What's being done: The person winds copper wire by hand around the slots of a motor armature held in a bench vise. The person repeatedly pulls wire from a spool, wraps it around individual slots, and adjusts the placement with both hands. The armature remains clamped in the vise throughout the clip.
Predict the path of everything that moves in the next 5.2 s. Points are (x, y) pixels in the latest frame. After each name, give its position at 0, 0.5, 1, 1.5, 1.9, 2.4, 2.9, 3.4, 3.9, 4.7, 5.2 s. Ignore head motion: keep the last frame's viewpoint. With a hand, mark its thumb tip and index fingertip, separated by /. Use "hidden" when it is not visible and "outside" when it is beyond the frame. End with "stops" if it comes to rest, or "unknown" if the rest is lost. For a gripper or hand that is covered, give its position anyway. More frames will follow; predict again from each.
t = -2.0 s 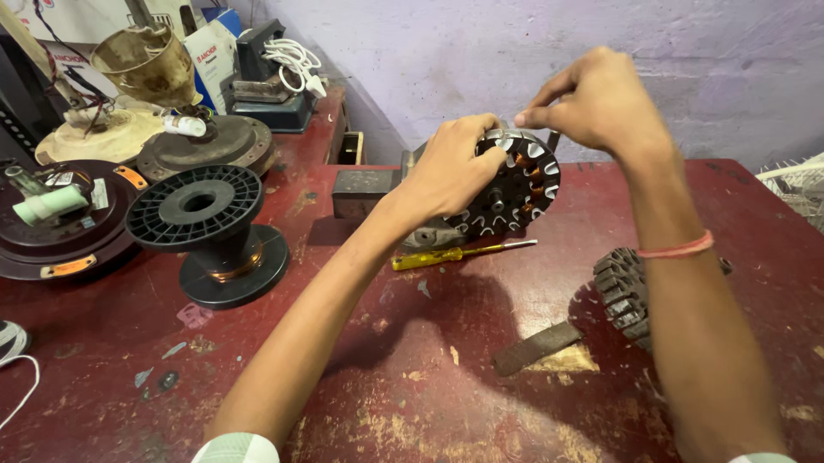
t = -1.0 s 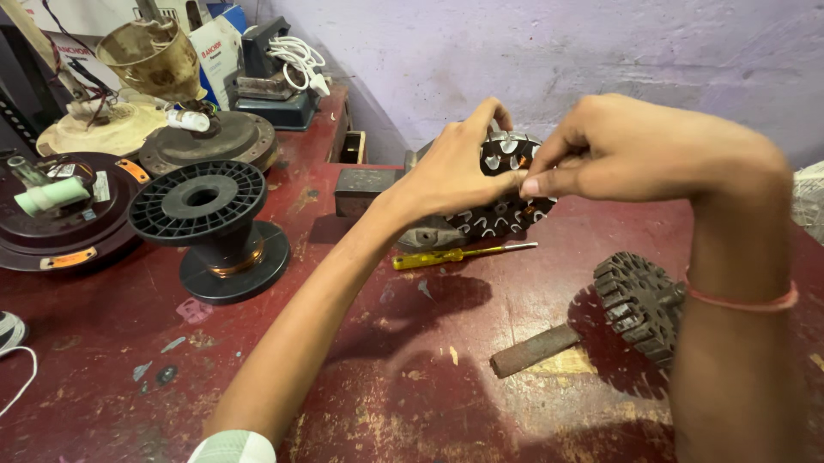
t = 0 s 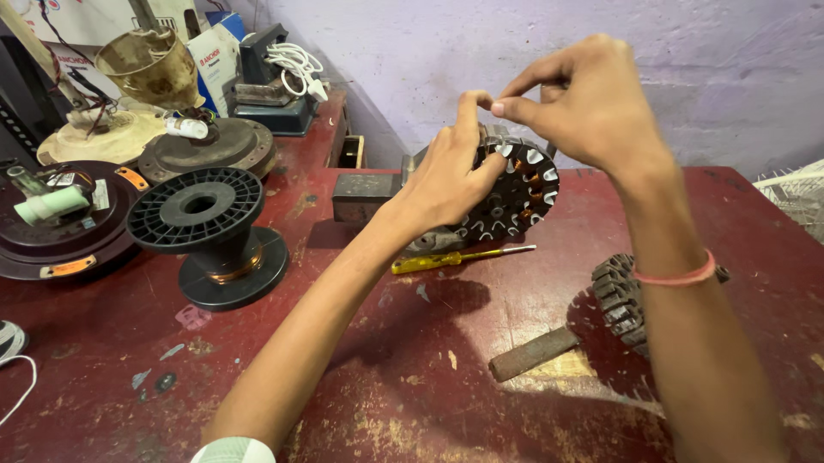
thin copper wire strand: (493, 111) (485, 111) (510, 130) (522, 137) (526, 139) (532, 139) (531, 139) (525, 144) (526, 202) (517, 186) (495, 123)
left hand: (497, 153)/(484, 100) (492, 152)/(481, 84) (496, 148)/(494, 145) (498, 151)/(491, 147) (501, 157)/(492, 146) (503, 174)/(499, 146) (501, 174)/(498, 146) (497, 170)/(497, 145) (499, 174)/(495, 140) (514, 153)/(498, 126) (493, 159)/(483, 122)
right hand: (505, 103)/(511, 90) (496, 104)/(502, 95) (523, 128)/(532, 116) (538, 135)/(540, 120) (551, 134)/(545, 124) (550, 134)/(551, 119) (551, 137)/(551, 119) (536, 146)/(541, 131) (534, 204)/(539, 196) (525, 190)/(515, 177) (507, 116)/(508, 103)

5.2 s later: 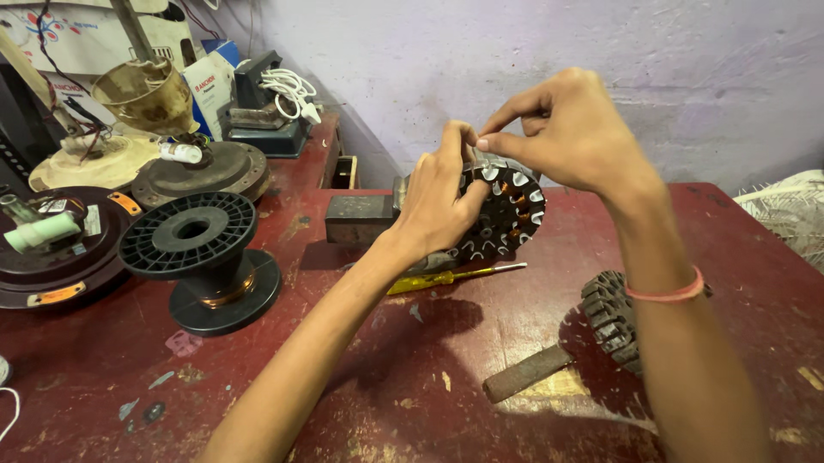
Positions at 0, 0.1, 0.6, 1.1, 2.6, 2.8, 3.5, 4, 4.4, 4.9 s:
thin copper wire strand: (478, 145) (473, 147) (495, 152) (505, 160) (512, 184) (513, 174) (508, 209) (492, 216) (496, 166) (479, 143)
left hand: (477, 179)/(467, 144) (479, 178)/(463, 138) (482, 177)/(487, 160) (482, 179)/(481, 163) (487, 184)/(478, 162) (484, 183)/(478, 164) (494, 200)/(484, 154) (510, 183)/(479, 139) (488, 177)/(478, 144) (488, 178)/(467, 130)
right hand: (489, 139)/(489, 126) (485, 143)/(488, 126) (509, 147)/(514, 143) (520, 157)/(524, 144) (517, 182)/(514, 168) (528, 173)/(524, 160) (515, 208)/(519, 198) (499, 216)/(490, 208) (511, 166)/(509, 149) (490, 137)/(496, 125)

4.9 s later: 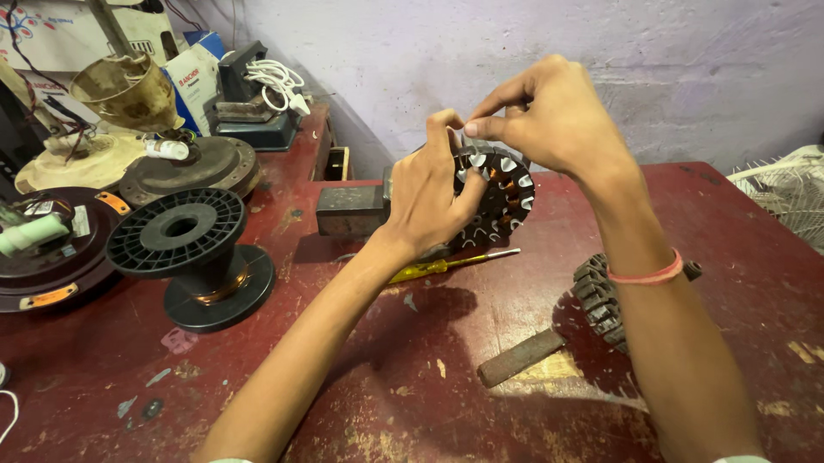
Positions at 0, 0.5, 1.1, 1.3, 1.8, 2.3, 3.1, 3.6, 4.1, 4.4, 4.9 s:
thin copper wire strand: (465, 131) (460, 130) (460, 130) (474, 141) (498, 144) (516, 138) (501, 205) (481, 209) (474, 168) stops
left hand: (474, 167)/(452, 118) (471, 168)/(450, 114) (463, 169)/(452, 107) (465, 169)/(471, 146) (464, 163)/(463, 151) (462, 163)/(458, 153) (459, 161)/(451, 140) (496, 176)/(462, 110) (474, 154)/(467, 120) (475, 150)/(468, 127) (477, 153)/(472, 140)
right hand: (475, 125)/(482, 113) (472, 123)/(477, 111) (471, 127)/(479, 116) (481, 140)/(490, 130) (513, 138)/(511, 135) (541, 127)/(523, 121) (538, 186)/(512, 194) (507, 212)/(496, 202) (660, 135)/(663, 127) (670, 128)/(661, 144) (596, 154)/(579, 157)

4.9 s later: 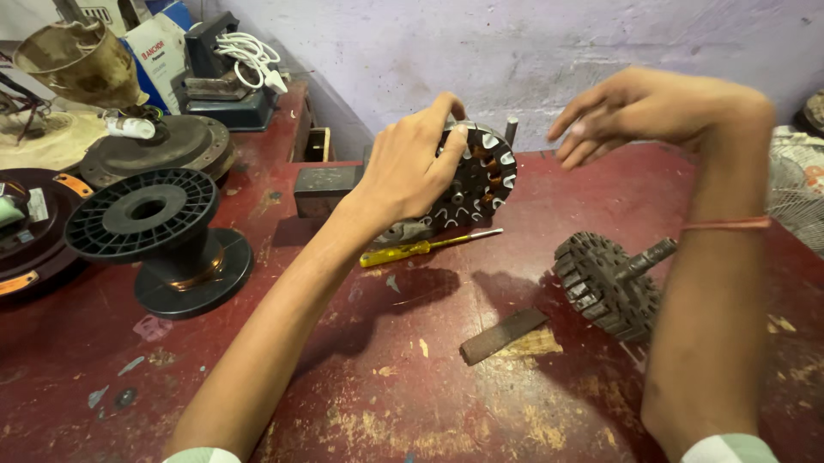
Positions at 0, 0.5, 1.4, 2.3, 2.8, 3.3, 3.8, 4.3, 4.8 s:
bare slotted metal armature with shaft: (608, 286) (608, 286) (610, 286) (695, 258) (686, 247) (674, 246) (703, 231) (699, 236) (695, 243)
left hand: (460, 127)/(454, 115) (461, 126)/(456, 116) (462, 126)/(455, 122) (460, 130)/(445, 129) (466, 133)/(448, 132) (646, 284)/(628, 205) (574, 284)/(564, 300) (474, 254)/(433, 236) (587, 308)/(602, 285)
right hand: (578, 130)/(562, 134) (602, 169)/(588, 155) (630, 233)/(662, 266) (733, 235)/(727, 251) (723, 194)/(744, 241) (695, 191)/(723, 229) (730, 190)/(726, 215) (724, 192)/(721, 222) (718, 195)/(734, 231)

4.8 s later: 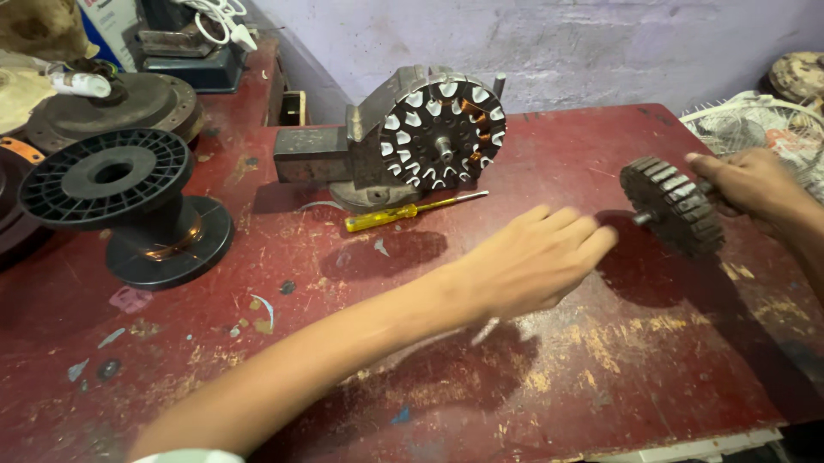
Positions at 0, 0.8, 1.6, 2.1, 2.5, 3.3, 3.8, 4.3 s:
bare slotted metal armature with shaft: (672, 206) (672, 204) (699, 194) (666, 227) (575, 231) (580, 229) (585, 235) (604, 244)
left hand: (572, 267)/(588, 244) (686, 253)/(656, 244) (675, 188)/(636, 216) (674, 169)/(636, 193) (603, 133)/(584, 131) (609, 105)/(605, 157) (539, 87)/(569, 105) outside/(551, 71)
right hand: (695, 160)/(707, 195) (688, 160)/(705, 198) (719, 165)/(709, 175) (670, 195)/(657, 205) (581, 200)/(576, 212) (586, 198)/(579, 212) (594, 208)/(585, 215) (632, 198)/(645, 233)

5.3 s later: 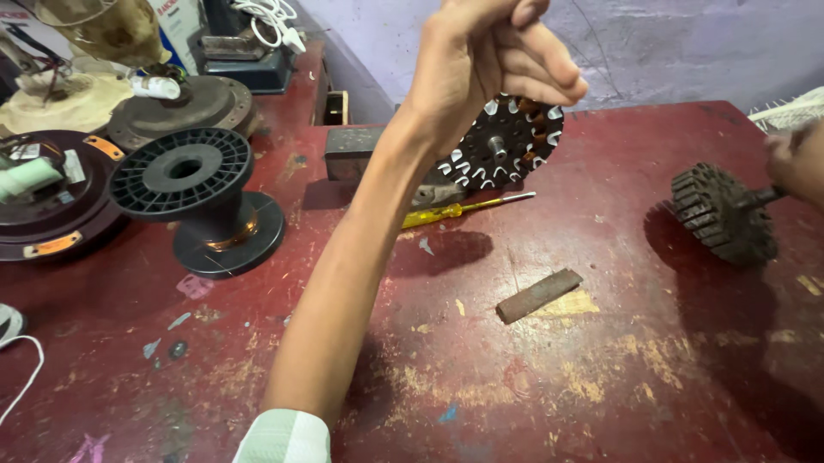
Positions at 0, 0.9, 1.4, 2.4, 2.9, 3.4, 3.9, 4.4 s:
bare slotted metal armature with shaft: (724, 213) (706, 195) stops
thin copper wire strand: hidden (540, 74) (541, 95) (546, 115) (546, 116) (552, 86) (550, 90) (557, 86)
left hand: outside/(513, 29) outside/(525, 35) outside/(540, 23) outside/(565, 12) (529, 117)/(547, 25) (533, 87)/(514, 11) (536, 94)/(517, 6) (547, 89)/(518, 0)
right hand: (759, 134)/(773, 157) (555, 112)/(539, 81) (562, 114)/(564, 52) (557, 135)/(553, 40) (556, 134)/(560, 50) (564, 94)/(614, 39) (563, 90)/(654, 49) (565, 96)/(643, 42)

